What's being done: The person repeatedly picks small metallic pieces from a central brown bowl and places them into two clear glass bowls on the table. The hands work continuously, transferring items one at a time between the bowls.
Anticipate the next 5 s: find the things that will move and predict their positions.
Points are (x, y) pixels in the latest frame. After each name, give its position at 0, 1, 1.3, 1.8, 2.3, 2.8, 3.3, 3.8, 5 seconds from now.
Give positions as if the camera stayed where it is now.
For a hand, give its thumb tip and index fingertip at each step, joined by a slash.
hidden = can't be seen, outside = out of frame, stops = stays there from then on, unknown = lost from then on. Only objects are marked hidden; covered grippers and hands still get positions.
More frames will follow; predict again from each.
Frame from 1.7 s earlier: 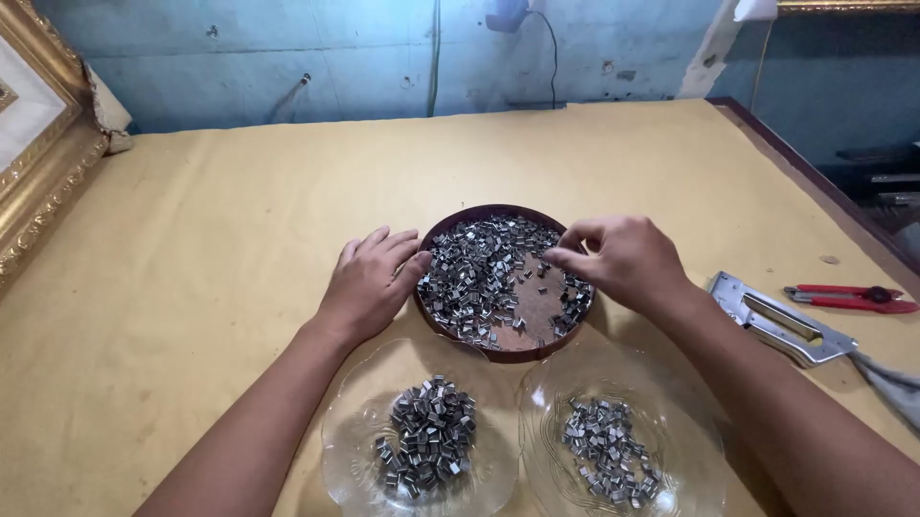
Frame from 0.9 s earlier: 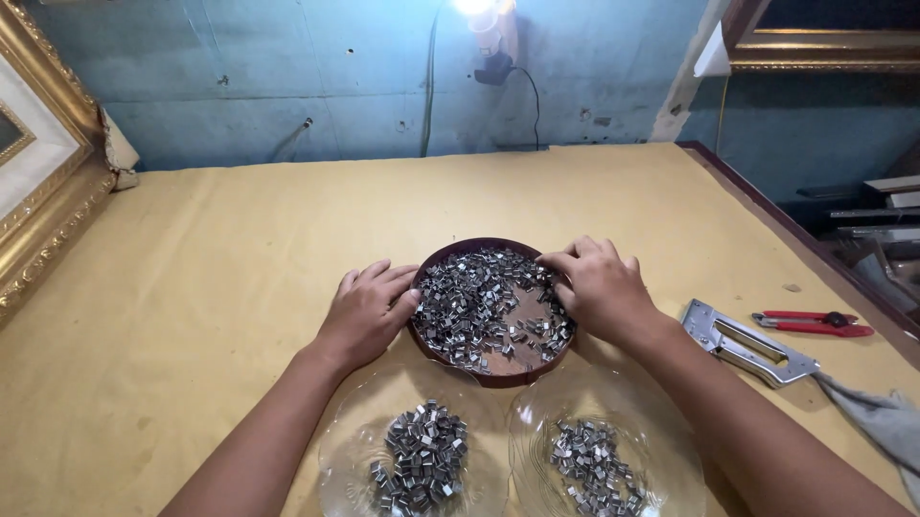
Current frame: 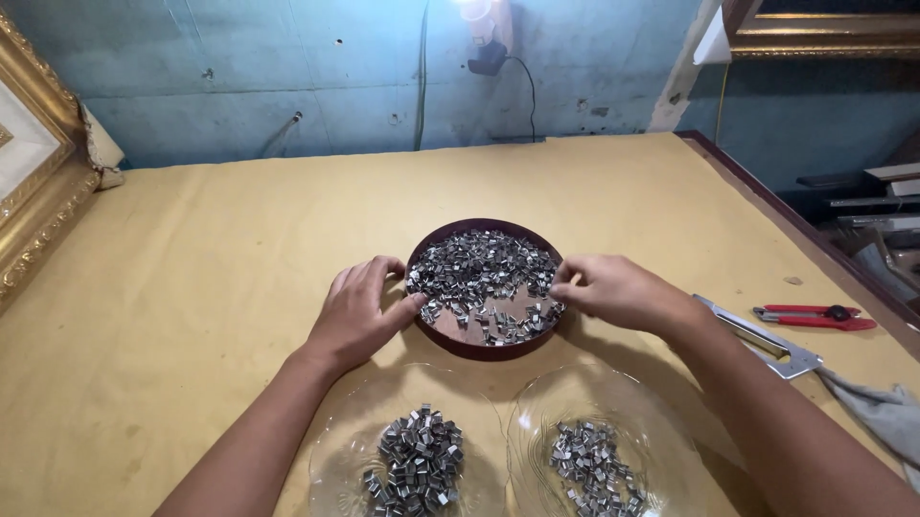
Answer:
round brown bowl of metal pieces: (484, 287) (485, 315) stops
small silver metal piece: hidden hidden hidden hidden (517, 358) (577, 375) hidden hidden hidden
left hand: (424, 298)/(404, 278) (421, 305)/(408, 276) (414, 284)/(412, 269) (413, 282)/(412, 277) (398, 279)/(407, 282) stops
right hand: (554, 294)/(560, 299) (555, 292)/(564, 267) (546, 311)/(562, 320) (529, 358)/(533, 347) (522, 363)/(528, 354) (576, 374)/(562, 382) (530, 346)/(543, 352) (523, 351)/(535, 345) (556, 350)/(554, 362)

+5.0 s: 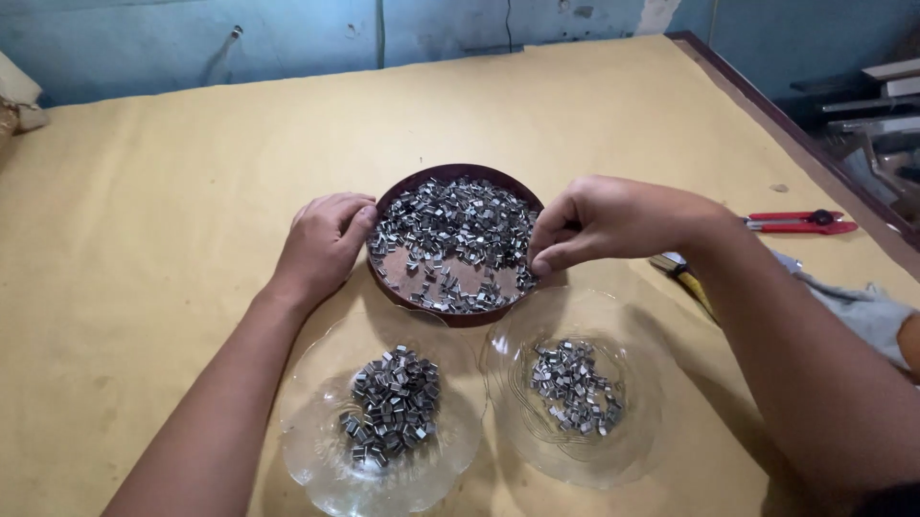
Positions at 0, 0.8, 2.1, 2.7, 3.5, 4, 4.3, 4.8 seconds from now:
right hand: (530, 270)/(528, 283) (506, 205)/(503, 237) (496, 245)/(511, 239) (509, 248)/(510, 244) (537, 298)/(553, 296) (537, 230)/(530, 232) (528, 224)/(493, 230) (513, 271)/(513, 261)

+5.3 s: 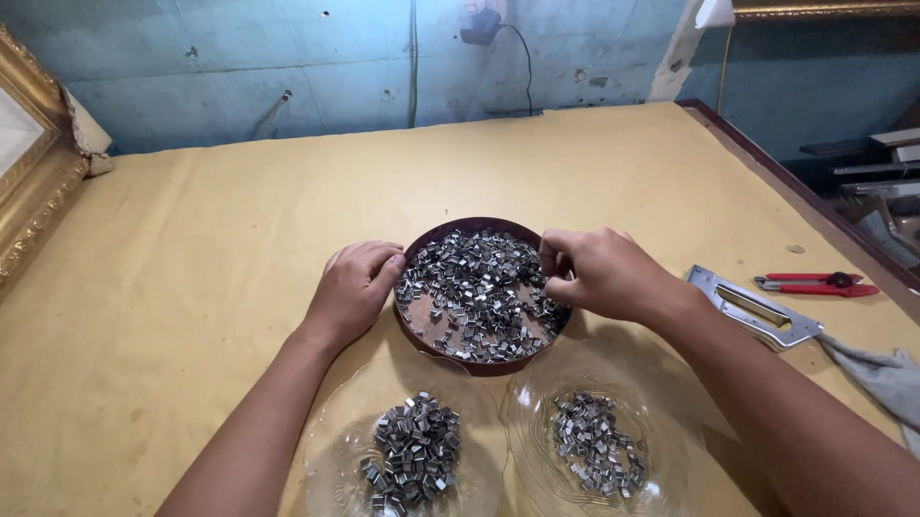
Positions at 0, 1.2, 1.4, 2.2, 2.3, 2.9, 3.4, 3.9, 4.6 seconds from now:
small silver metal piece: hidden hidden hidden hidden hidden hidden hidden (526, 292) (558, 325)
right hand: (551, 288)/(554, 282) (530, 304)/(532, 304) (539, 308)/(538, 301) (537, 306)/(535, 301) (533, 308)/(534, 304) (531, 309)/(536, 307) (555, 255)/(563, 280) (538, 295)/(539, 305) (568, 321)/(558, 324)

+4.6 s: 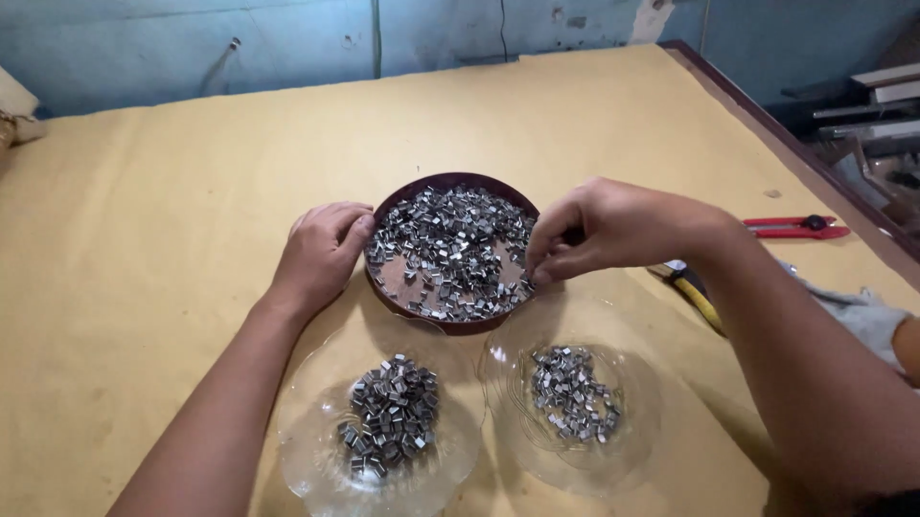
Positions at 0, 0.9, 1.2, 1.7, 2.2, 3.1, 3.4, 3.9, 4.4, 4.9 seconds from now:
right hand: (541, 277)/(531, 280) (509, 262)/(503, 247) (497, 246)/(501, 239) (516, 264)/(516, 254) (509, 256)/(510, 258) (522, 249)/(528, 245) (520, 234)/(511, 232) (514, 265)/(504, 262) (522, 273)/(514, 272) (515, 256)/(519, 249)

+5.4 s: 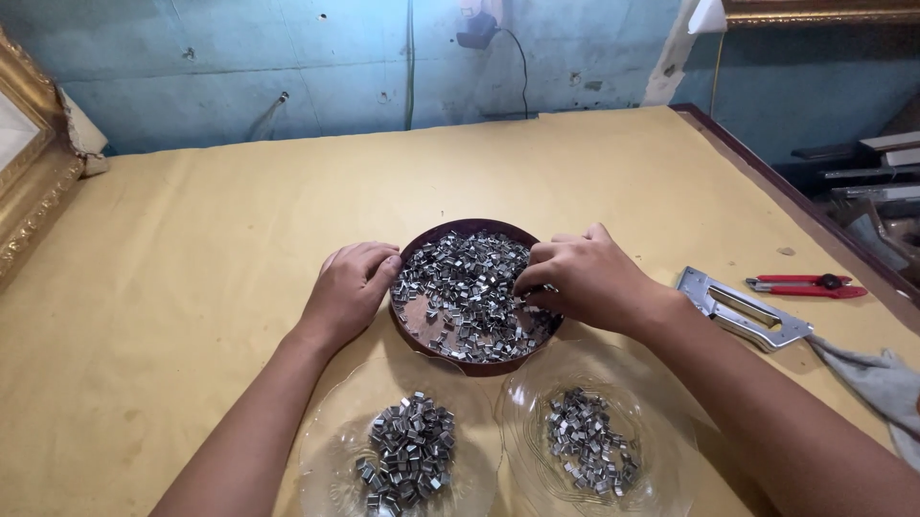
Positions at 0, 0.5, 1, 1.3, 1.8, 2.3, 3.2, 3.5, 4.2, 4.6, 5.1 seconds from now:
small silver metal piece: hidden hidden hidden hidden (521, 309) (542, 294) hidden hidden hidden hidden hidden
right hand: (529, 302)/(525, 293) (533, 313)/(531, 302) (530, 317)/(535, 302) (531, 316)/(528, 301) (531, 314)/(523, 299) (548, 299)/(561, 295) (553, 297)/(556, 294) (504, 312)/(489, 307) (509, 324)/(509, 315) (522, 322)/(528, 316) (525, 312)/(535, 305)

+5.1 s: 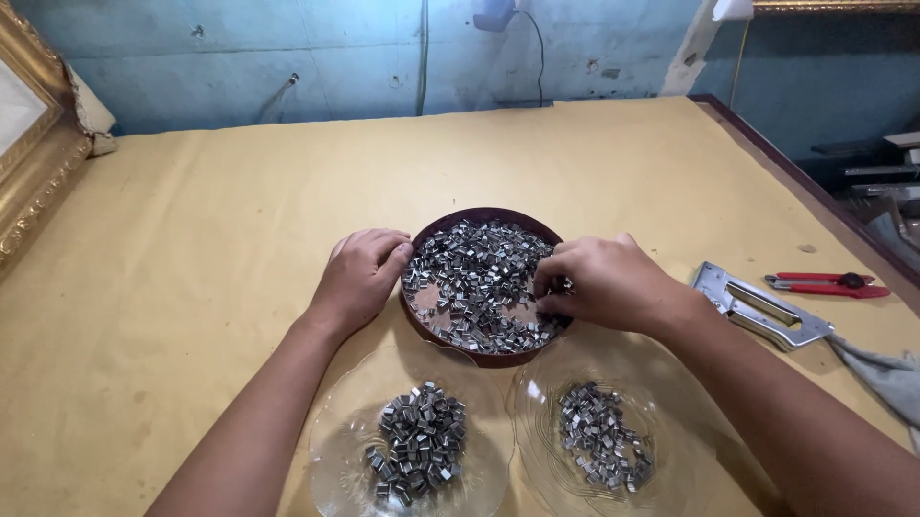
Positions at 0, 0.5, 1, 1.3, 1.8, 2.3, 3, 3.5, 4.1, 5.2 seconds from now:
small silver metal piece: hidden hidden hidden (538, 313) (575, 336) hidden hidden hidden hidden hidden
right hand: (537, 304)/(547, 297) (543, 276)/(552, 273) (536, 310)/(543, 305) (541, 315)/(547, 310) (584, 336)/(579, 335) (549, 299)/(550, 298) (546, 293)/(541, 277) (530, 297)/(529, 288) (542, 283)/(542, 269) (529, 290)/(540, 281)

